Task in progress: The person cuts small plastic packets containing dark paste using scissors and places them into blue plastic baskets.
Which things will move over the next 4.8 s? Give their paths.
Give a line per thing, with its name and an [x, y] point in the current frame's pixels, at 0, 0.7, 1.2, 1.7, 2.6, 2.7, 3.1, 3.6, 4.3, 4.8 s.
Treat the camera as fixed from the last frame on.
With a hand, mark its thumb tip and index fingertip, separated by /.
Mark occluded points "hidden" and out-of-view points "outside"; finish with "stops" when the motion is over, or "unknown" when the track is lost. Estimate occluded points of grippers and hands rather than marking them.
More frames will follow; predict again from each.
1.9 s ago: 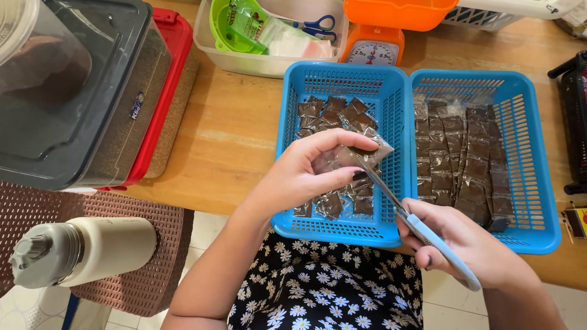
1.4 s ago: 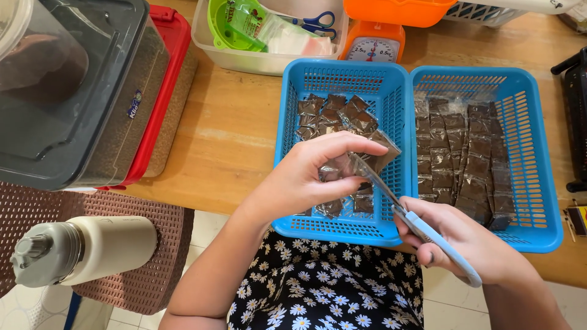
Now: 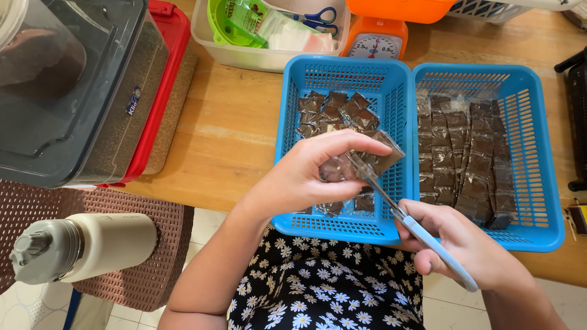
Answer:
scissors with light blue and grey handles: [405, 217] [405, 222] [407, 228] [405, 228] [399, 222] [406, 220] [447, 209] [445, 205] [432, 209] [423, 182]
small plastic packet of dark paste: [374, 156] [380, 163] [383, 167] [388, 175] [395, 183] [393, 177] [371, 154] [351, 132] stops
left hand: [363, 185]/[387, 154] [365, 194]/[390, 163] [368, 198]/[386, 167] [375, 203]/[393, 173] [381, 215]/[401, 183] [377, 211]/[397, 178] [350, 137]/[382, 130] [316, 135]/[316, 141] [296, 158]/[296, 167] [343, 163]/[335, 162]
right hand: [427, 262]/[412, 244] [430, 268]/[413, 247] [433, 281]/[418, 252] [437, 280]/[413, 250] [426, 268]/[406, 246] [440, 267]/[408, 246] [475, 260]/[424, 231] [467, 251]/[421, 222] [452, 258]/[413, 224] [396, 208]/[397, 193]

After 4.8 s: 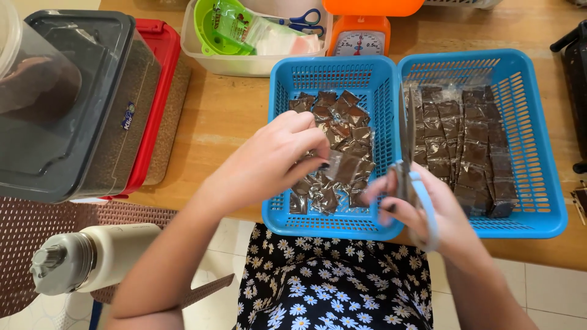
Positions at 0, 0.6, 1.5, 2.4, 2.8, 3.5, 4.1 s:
scissors with light blue and grey handles: [408, 174] [415, 144] [411, 130] [409, 126] [411, 128] [410, 206] [391, 210]
small plastic packet of dark paste: [343, 168] [360, 174] [361, 173] [357, 169] [360, 166] [327, 127] [345, 151]
left hand: [326, 161]/[317, 160] [303, 146]/[325, 123] [344, 181]/[363, 165] [339, 172]/[359, 158] [338, 183]/[359, 170] [311, 154]/[328, 135] [332, 177]/[351, 157]
right hand: [383, 202]/[385, 187] [376, 176]/[386, 163] [375, 166]/[385, 152] [372, 158]/[385, 146] [372, 159]/[387, 148] [411, 246]/[410, 232] [395, 238]/[397, 237]

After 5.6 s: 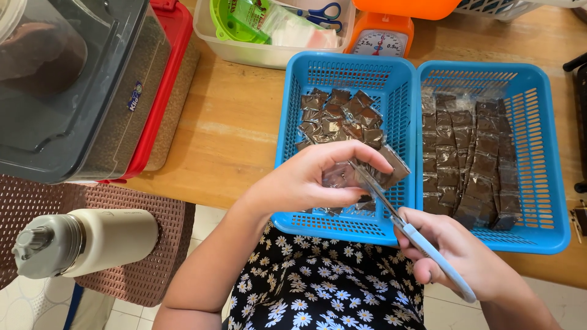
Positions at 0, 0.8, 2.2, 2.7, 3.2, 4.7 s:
scissors with light blue and grey handles: [404, 226] [400, 229] [452, 206] [453, 202] [442, 203] [422, 181]
small plastic packet of dark paste: [382, 170] [389, 182] [383, 140] stops
left hand: [361, 195]/[384, 173] [365, 207]/[389, 181] [344, 133]/[391, 118] [302, 164]/[302, 171] [295, 155]/[298, 164] [353, 161]/[349, 162]
right hand: [428, 271]/[408, 251] [421, 272]/[404, 253] [464, 247]/[429, 226] [461, 242]/[428, 219] [449, 243]/[421, 220] [400, 208]/[395, 195]

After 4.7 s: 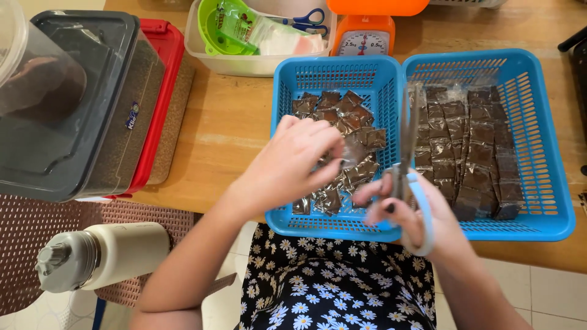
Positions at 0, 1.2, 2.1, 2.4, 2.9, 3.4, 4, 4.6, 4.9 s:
scissors with light blue and grey handles: [406, 174] [433, 146] [431, 144] [437, 141] [419, 176] [404, 208] [396, 210] [390, 213] [390, 214]
small plastic packet of dark paste: [349, 153] [371, 153] [369, 158] [373, 158] [337, 131] [334, 127] [350, 150] stops
left hand: [336, 160]/[332, 161] [336, 163]/[358, 137] [360, 181]/[371, 150] [356, 174]/[370, 147] [330, 161]/[337, 133] [326, 154]/[336, 128] [340, 182]/[355, 153] [342, 185]/[354, 156] [341, 187]/[354, 158]
right hand: [386, 202]/[384, 190] [376, 160]/[396, 153] [376, 158]/[396, 153] [377, 151]/[396, 153] [415, 214]/[400, 191] [408, 245]/[402, 232] [393, 244]/[402, 234] [405, 252]/[397, 238] [406, 254]/[399, 239]

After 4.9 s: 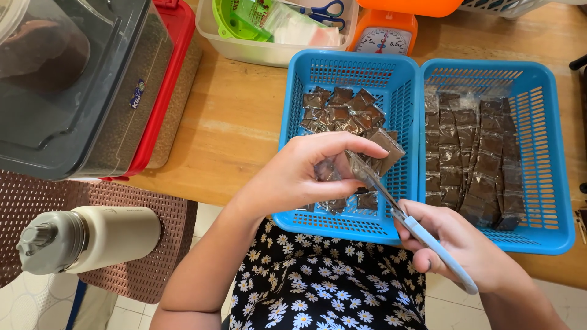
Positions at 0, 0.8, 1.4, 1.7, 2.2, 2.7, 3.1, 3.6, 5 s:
scissors with light blue and grey handles: [405, 218] [407, 226] [405, 227] [403, 225] [400, 224] [399, 222] [400, 224] [459, 205] [442, 194]
small plastic packet of dark paste: [378, 153] [384, 163] [388, 170] [393, 176] [396, 180] [398, 180] [405, 192] hidden hidden
left hand: [363, 188]/[381, 159] [363, 193]/[384, 166] [365, 199]/[387, 173] [370, 204]/[393, 175] [370, 209]/[393, 179] [370, 209]/[397, 180] [376, 219]/[406, 195] [338, 133]/[379, 129] [316, 150]/[319, 153]
right hand: [424, 260]/[410, 244] [431, 271]/[411, 250] [431, 274]/[409, 251] [430, 272]/[406, 247] [425, 270]/[402, 247] [424, 266]/[398, 245] [430, 268]/[412, 250] [475, 250]/[429, 219] [441, 231]/[420, 211]

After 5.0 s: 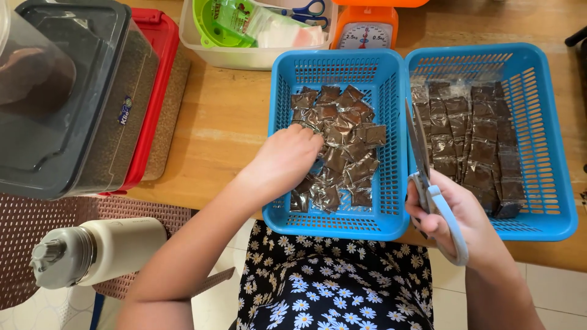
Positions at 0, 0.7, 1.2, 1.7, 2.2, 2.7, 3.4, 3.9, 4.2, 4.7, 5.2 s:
scissors with light blue and grey handles: [428, 187] [411, 146] [422, 143] [412, 140] [420, 130] [414, 126] [433, 121] [437, 120] [414, 201] [386, 204] [387, 207]
small plastic packet of dark paste: hidden [361, 166] [361, 163] [365, 159] [366, 159] [368, 155] [368, 154] [364, 149] [332, 119] [351, 137] [352, 143]
left hand: [306, 150]/[309, 153] [346, 170]/[336, 183] [315, 149]/[346, 119] [346, 171]/[370, 140] [325, 159]/[357, 127] [339, 175]/[363, 157] [350, 171]/[367, 164] [349, 176]/[361, 150] [326, 158]/[332, 122] [340, 171]/[353, 135] [339, 177]/[356, 141]
right hand: [427, 224]/[410, 204] [376, 167]/[382, 161] [378, 165]/[391, 154] [375, 165]/[390, 155] [380, 160]/[395, 146] [377, 160]/[390, 143] [382, 148]/[402, 138] [395, 143]/[409, 137] [428, 246]/[407, 226] [387, 234]/[388, 230] [390, 242]/[395, 234]

